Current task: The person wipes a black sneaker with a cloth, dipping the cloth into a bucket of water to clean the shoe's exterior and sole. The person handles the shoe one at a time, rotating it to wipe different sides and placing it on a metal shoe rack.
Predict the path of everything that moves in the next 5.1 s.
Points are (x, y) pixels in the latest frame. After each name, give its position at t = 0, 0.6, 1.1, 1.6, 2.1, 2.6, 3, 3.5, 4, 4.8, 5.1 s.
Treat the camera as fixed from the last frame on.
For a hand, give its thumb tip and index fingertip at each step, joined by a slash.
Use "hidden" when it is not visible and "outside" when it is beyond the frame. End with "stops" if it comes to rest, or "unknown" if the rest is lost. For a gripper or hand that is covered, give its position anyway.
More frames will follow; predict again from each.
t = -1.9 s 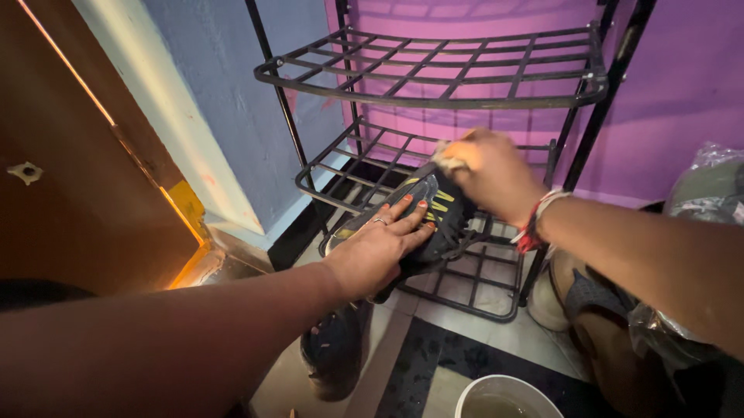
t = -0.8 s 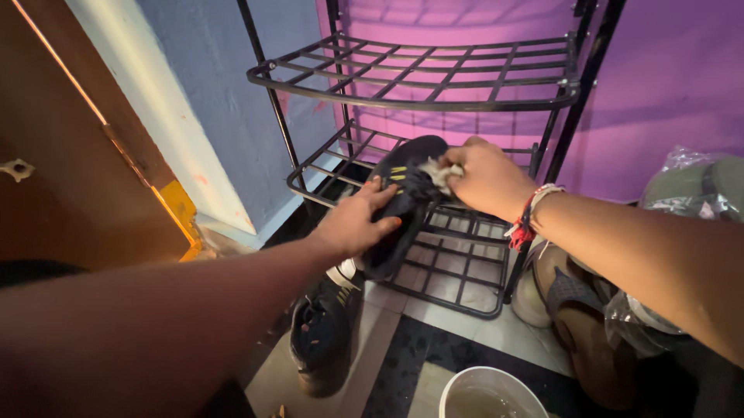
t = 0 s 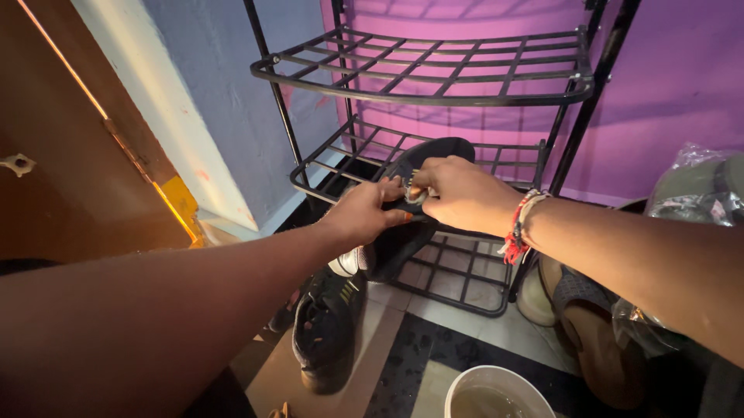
black sneaker with yellow stripes: (407, 218) (407, 213) (412, 219) (422, 228) (423, 217) (419, 225) (434, 221) (421, 211) (426, 210) (404, 221) (416, 218)
beige cleaning cloth: (415, 193) (413, 180) (492, 164) (471, 182) (483, 181) (460, 191) (496, 180) (453, 171) (472, 139) (460, 194) (499, 179)
left hand: (407, 221)/(413, 189) (400, 215)/(402, 193) (387, 188)/(404, 188) (398, 188)/(412, 193) (411, 181)/(397, 173) (444, 186)/(433, 185) (429, 187)/(421, 183) (429, 128)/(428, 157) (427, 165)/(415, 166) (410, 146)/(412, 151) (404, 166)/(411, 155)
right hand: (429, 202)/(416, 195) (429, 190)/(411, 182) (489, 144)/(481, 138) (494, 178)/(482, 181) (489, 198)/(472, 183) (463, 176)/(457, 163) (494, 165)/(483, 168) (446, 165)/(435, 147) (464, 142)/(459, 123) (466, 206)/(459, 186) (493, 178)/(502, 154)

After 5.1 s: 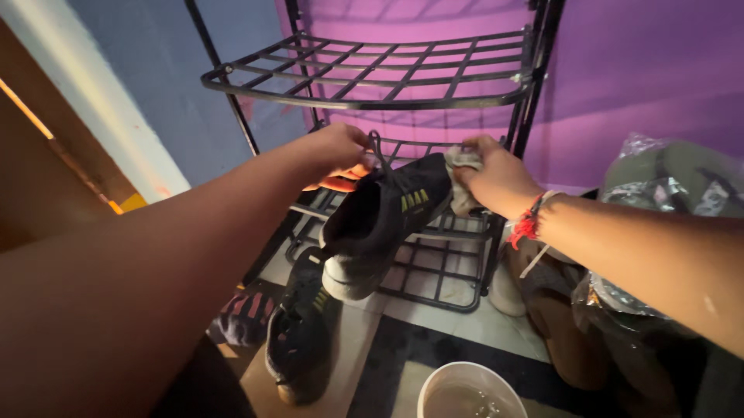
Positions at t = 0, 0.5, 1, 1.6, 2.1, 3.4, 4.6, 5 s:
black sneaker with yellow stripes: (384, 218) (397, 221) (391, 224) (387, 221) (387, 230) (386, 229) (402, 232) (404, 218)
beige cleaning cloth: (462, 174) (458, 173) (441, 214) (427, 210) (414, 168) (404, 180) (402, 170) (426, 139)
left hand: (367, 168)/(375, 156) (377, 216)/(394, 186) (370, 187)/(378, 187) (363, 192)/(374, 187) (366, 198)/(389, 178) (378, 198)/(389, 190) (397, 242)/(391, 194) (385, 242)/(387, 195)
right hand: (456, 174)/(463, 149) (456, 167)/(455, 152) (438, 209)/(435, 207) (446, 195)/(434, 195) (452, 182)/(423, 172) (414, 193)/(398, 176) (417, 186)/(392, 175) (433, 147)/(413, 134)

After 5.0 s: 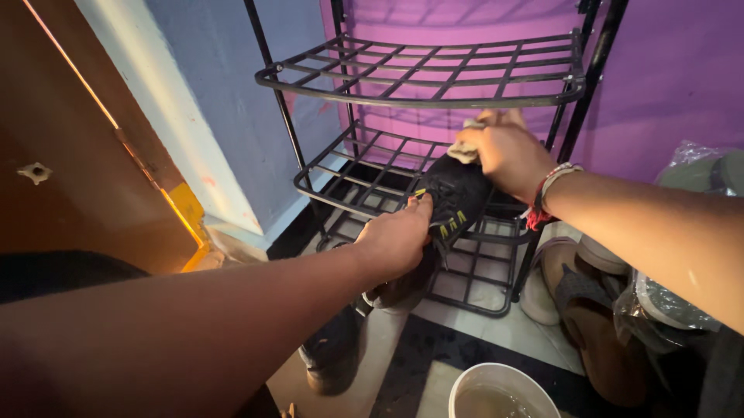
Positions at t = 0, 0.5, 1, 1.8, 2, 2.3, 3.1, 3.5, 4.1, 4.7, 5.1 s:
black sneaker with yellow stripes: (438, 221) (437, 228) (438, 225) (431, 226) (428, 226) (410, 213) (433, 204) (438, 212) (435, 216) (438, 215) (449, 220)
beige cleaning cloth: (466, 144) (482, 225) (451, 167) (486, 261) (497, 251) (525, 214) (581, 168) (510, 158) (466, 196) (424, 172) (444, 188)
left hand: (418, 243)/(421, 197) (419, 237)/(423, 218) (421, 239)/(422, 212) (434, 211)/(431, 194) (430, 194)/(423, 187) (431, 175)/(429, 150) (420, 228)/(409, 219) (446, 240)/(429, 209) (439, 233)/(409, 188) (459, 236)/(449, 204) (473, 230)/(419, 191)
right hand: (473, 152)/(453, 138) (483, 219)/(481, 213) (462, 177)/(449, 167) (487, 257)/(482, 232) (492, 245)/(488, 230) (530, 193)/(524, 192) (580, 143)/(561, 154) (518, 155)/(509, 140) (476, 197)/(462, 192) (423, 170)/(419, 174) (448, 203)/(444, 198)

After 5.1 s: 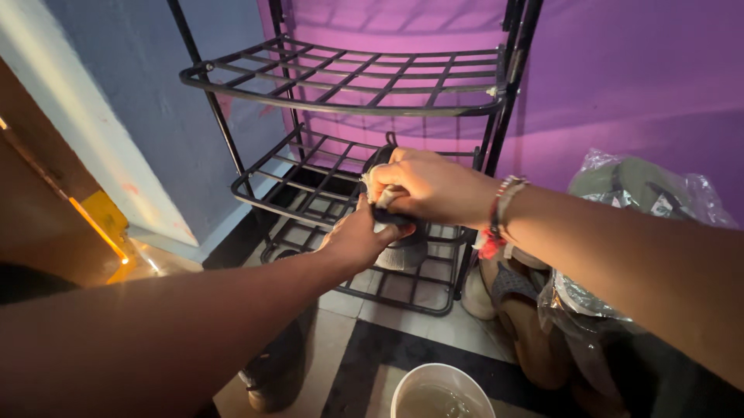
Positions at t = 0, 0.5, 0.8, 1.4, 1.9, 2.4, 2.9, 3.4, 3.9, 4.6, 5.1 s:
black sneaker with yellow stripes: (398, 221) (401, 204) (408, 195) (401, 200) stops
beige cleaning cloth: (381, 190) (436, 185) (498, 231) (471, 360) (470, 371) (469, 383) (468, 396) (414, 411) (425, 385) (437, 357) (408, 324)
left hand: (415, 230)/(364, 193) (418, 234)/(368, 168) (410, 239)/(408, 181) (382, 230)/(384, 205) (361, 269)/(361, 256) (391, 338)/(385, 324) outside/(449, 393) (427, 412)/(420, 401) (410, 375)/(408, 377) (437, 362)/(439, 319) (415, 343)/(412, 334)
right hand: (386, 205)/(382, 200) (447, 200)/(437, 197) (494, 185)/(484, 196) (461, 316)/(453, 327) (441, 391)/(436, 380) outside (478, 350)/(468, 357) outside/(453, 375) (424, 394)/(415, 382) (453, 367)/(448, 348) (443, 327)/(437, 349)

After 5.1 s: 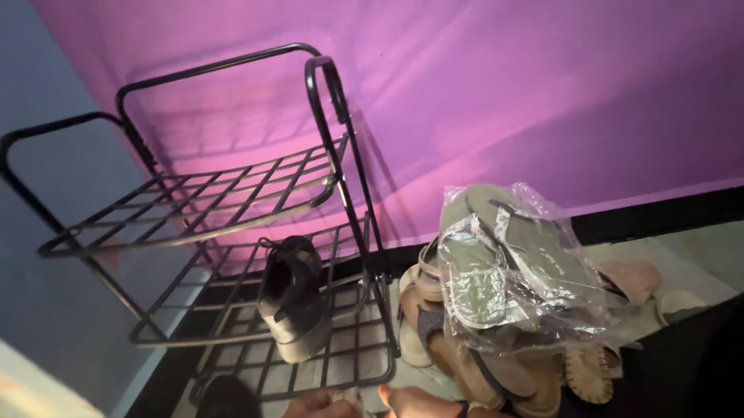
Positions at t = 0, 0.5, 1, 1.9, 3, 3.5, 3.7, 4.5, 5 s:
black sneaker with yellow stripes: (294, 297) (294, 297) (294, 297) (294, 297) (294, 297) (294, 297) (294, 297) (310, 275) (308, 293)
beige cleaning cloth: (356, 401) outside outside hidden outside outside outside outside (374, 370)
left hand: (361, 417)/(360, 409) outside/(357, 417) outside (339, 378)/(344, 386) (292, 417)/(279, 412) outside/(282, 415) (298, 417)/(284, 415) (301, 326)/(303, 281) (293, 312)/(285, 294)
right hand: (388, 388)/(395, 413) outside outside outside outside outside outside outside (350, 347)/(357, 362)

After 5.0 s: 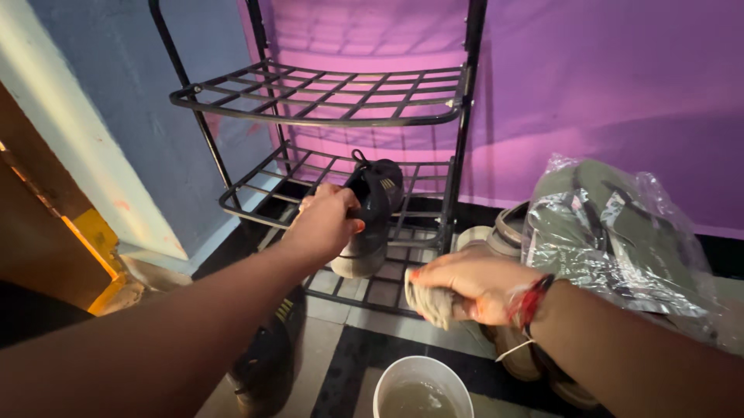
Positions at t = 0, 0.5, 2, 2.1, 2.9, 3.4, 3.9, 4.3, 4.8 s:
black sneaker with yellow stripes: (367, 216) (357, 201) (363, 193) (365, 197) (373, 208) (374, 201) (380, 202) (359, 180) (357, 288)
beige cleaning cloth: (430, 301) (423, 190) (353, 254) (358, 235) (372, 186) (367, 265) (373, 183) (391, 167) (362, 206)
left hand: (360, 226)/(355, 207) (338, 210)/(338, 218) (332, 228)/(333, 212) (338, 225)/(339, 210) (353, 223)/(350, 208) (345, 227)/(346, 212) (367, 180)/(369, 180) (330, 135)/(324, 141) (347, 199)/(347, 193)
right hand: (413, 273)/(414, 289) (420, 165)/(415, 173) (364, 257)/(345, 243) (366, 240)/(351, 223) (372, 195)/(360, 184) (394, 280)/(371, 271) (385, 195)/(364, 178) (427, 177)/(401, 169) (389, 214)/(366, 219)

